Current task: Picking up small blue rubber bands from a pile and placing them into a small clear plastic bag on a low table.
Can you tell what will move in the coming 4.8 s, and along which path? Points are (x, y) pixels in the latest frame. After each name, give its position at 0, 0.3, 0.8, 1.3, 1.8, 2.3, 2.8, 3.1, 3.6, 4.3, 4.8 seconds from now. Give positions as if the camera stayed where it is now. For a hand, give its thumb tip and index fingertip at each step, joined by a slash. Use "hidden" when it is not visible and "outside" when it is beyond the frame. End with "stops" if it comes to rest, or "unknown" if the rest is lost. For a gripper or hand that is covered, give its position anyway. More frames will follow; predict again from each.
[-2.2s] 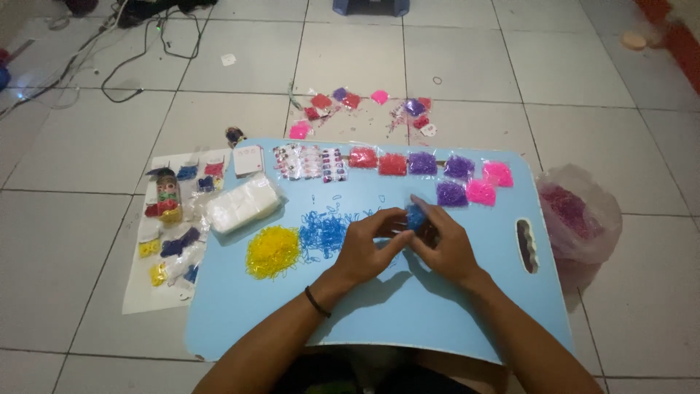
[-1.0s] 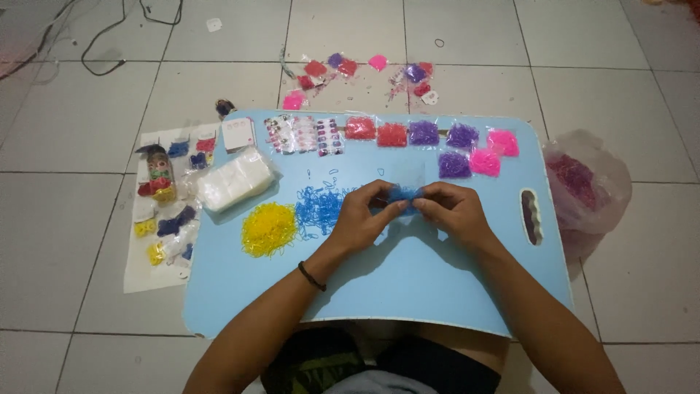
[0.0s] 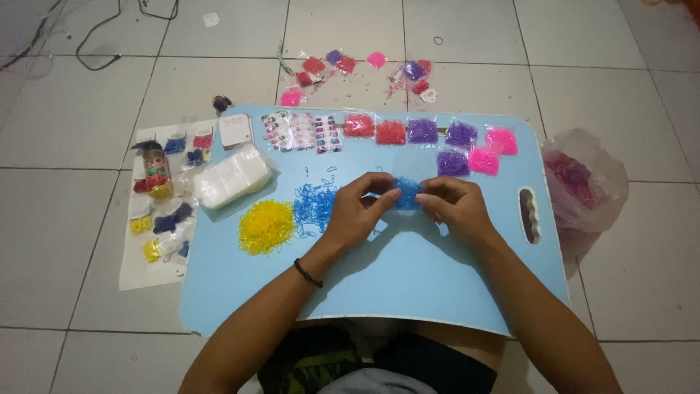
small bag of blue rubber bands: (407, 194) (406, 203) (404, 208) (408, 207) (407, 209) (404, 210) (404, 211) (402, 203) (395, 202) (425, 216) (399, 261)
left hand: (395, 194)/(395, 182) (395, 193)/(397, 183) (391, 191)/(392, 185) (391, 197)/(395, 185) (390, 200)/(400, 192) (394, 197)/(396, 192) (400, 203)/(400, 200) (395, 195)/(394, 191) (388, 191)/(391, 188) (417, 236)/(411, 207) (387, 249)/(387, 243)
right hand: (422, 201)/(419, 193) (423, 190)/(418, 188) (420, 196)/(416, 195) (423, 196)/(418, 186) (422, 197)/(419, 193) (415, 206)/(413, 195) (415, 203)/(412, 202) (421, 200)/(418, 196) (410, 197)/(408, 190) (416, 235)/(410, 228) (407, 258)/(412, 238)

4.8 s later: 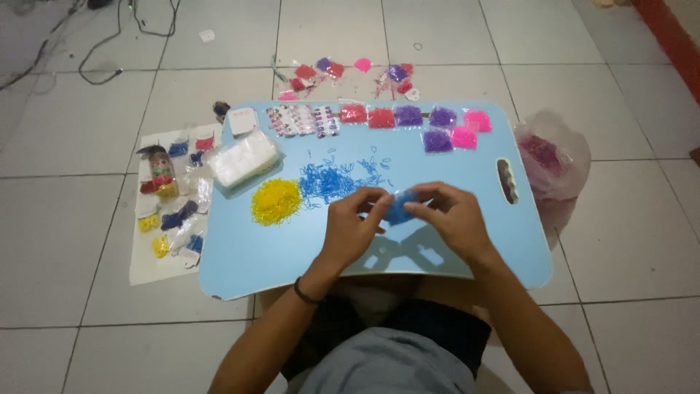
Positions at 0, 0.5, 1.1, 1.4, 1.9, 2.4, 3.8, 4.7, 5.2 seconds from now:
small bag of blue rubber bands: (400, 207) (430, 113) stops
small bag of purple rubber bands: (437, 140) (437, 140) (433, 146) (435, 147) (472, 99) (459, 109) stops
small bag of pink rubber bands: (464, 138) (464, 138) (464, 138) (464, 138) (464, 138) (464, 138) (482, 113) stops
left hand: (389, 198)/(389, 196) (445, 218)/(444, 216) (443, 219)/(443, 217) (444, 219)/(443, 218) (445, 215)/(442, 214) (441, 217)/(445, 216) (443, 219)/(443, 217) (247, 170)/(242, 165) (235, 148)/(239, 147)
right hand: (407, 208)/(409, 193) (434, 109)/(438, 106) (431, 150)/(432, 142) (438, 154)/(436, 132) (475, 115)/(472, 81) (481, 104)/(479, 84) (488, 107)/(492, 67) (401, 183)/(403, 159) (401, 183)/(401, 163)

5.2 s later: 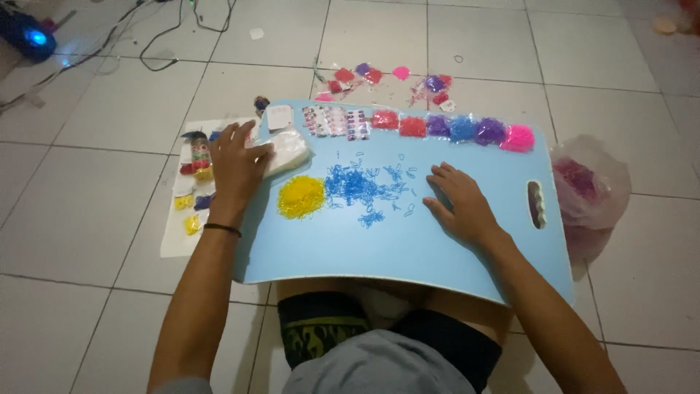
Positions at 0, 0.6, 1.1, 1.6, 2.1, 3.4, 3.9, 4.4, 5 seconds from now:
small clear plastic bag: (268, 144) (322, 126) (437, 181) (445, 172) (423, 168) (442, 119) (446, 130) (448, 121) (441, 138)
left hand: (268, 148)/(271, 148) (310, 137)/(307, 115) (424, 196)/(430, 158) (423, 186)/(423, 165) (397, 161)/(397, 165) (431, 119)/(429, 84) (436, 129)/(431, 117) (438, 114)/(434, 104) (424, 154)/(430, 141)
right hand: (424, 198)/(427, 178) (428, 200)/(430, 180) (483, 181)/(452, 175) (467, 172)/(471, 166) (456, 161)/(455, 166) (430, 126)/(426, 135) (426, 145)/(442, 157) (428, 150)/(427, 132) (424, 168)/(417, 139)

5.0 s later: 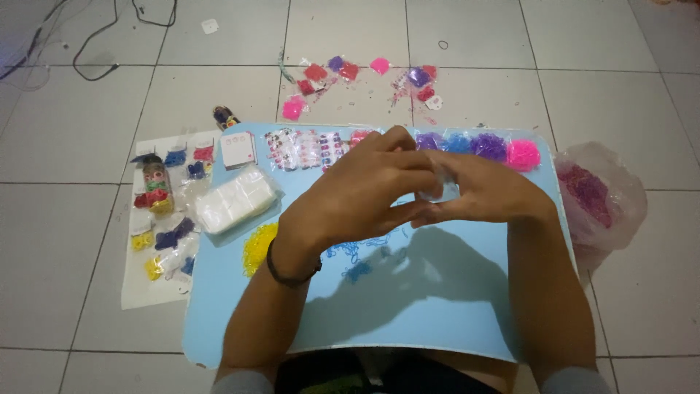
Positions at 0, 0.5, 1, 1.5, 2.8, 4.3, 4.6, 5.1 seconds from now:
small clear plastic bag: (439, 185) (440, 194) (440, 185) (432, 199) (434, 198) (447, 213) stops
left hand: (419, 213)/(427, 199) (416, 204)/(418, 202) (416, 205)/(416, 204) (404, 214)/(414, 211) (397, 218)/(402, 218) (371, 212)/(377, 198) (367, 205)/(374, 196) (374, 207)/(382, 200)
right hand: (419, 221)/(407, 174) (425, 229)/(428, 197) (428, 233)/(405, 138) (431, 245)/(403, 196) (412, 231)/(410, 213) (423, 216)/(427, 205) stops

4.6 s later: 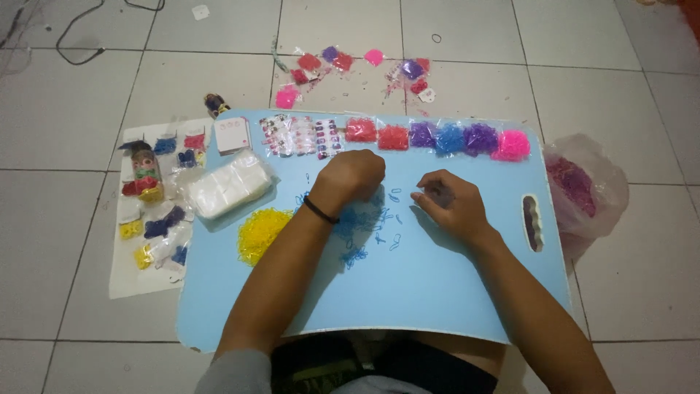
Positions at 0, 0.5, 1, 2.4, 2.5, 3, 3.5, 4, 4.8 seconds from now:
left hand: (360, 191)/(367, 183) (368, 190)/(376, 183) (377, 184)/(390, 185) (416, 180)/(433, 177) (414, 179)/(431, 174) (420, 183)/(440, 177) (425, 186)/(442, 188) (430, 197)/(448, 194) (431, 186)/(446, 189)

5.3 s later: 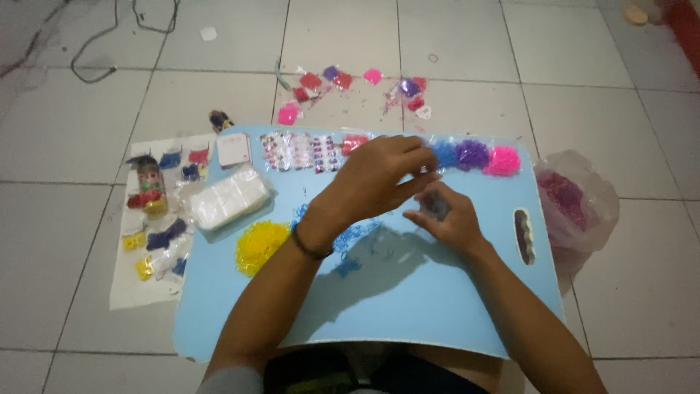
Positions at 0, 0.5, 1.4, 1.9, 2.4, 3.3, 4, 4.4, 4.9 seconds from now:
small clear plastic bag: (434, 204) (431, 207) (431, 204) (431, 204) (433, 203) (433, 203) (432, 204) (433, 204) (412, 229)
left hand: (426, 176)/(436, 167) (365, 222)/(372, 210) (357, 222)/(368, 216) (366, 221)/(370, 220) (362, 222)/(372, 220) (365, 221)/(372, 220) (365, 221)/(369, 218) (368, 221)/(369, 219) (372, 230)/(375, 226)
right hand: (406, 217)/(417, 202) (404, 216)/(420, 212) (405, 211)/(419, 209) (405, 210)/(418, 208) (406, 210)/(419, 209) (405, 210)/(418, 209) (407, 210)/(419, 208) (407, 210)/(419, 210) (384, 249)/(399, 235)

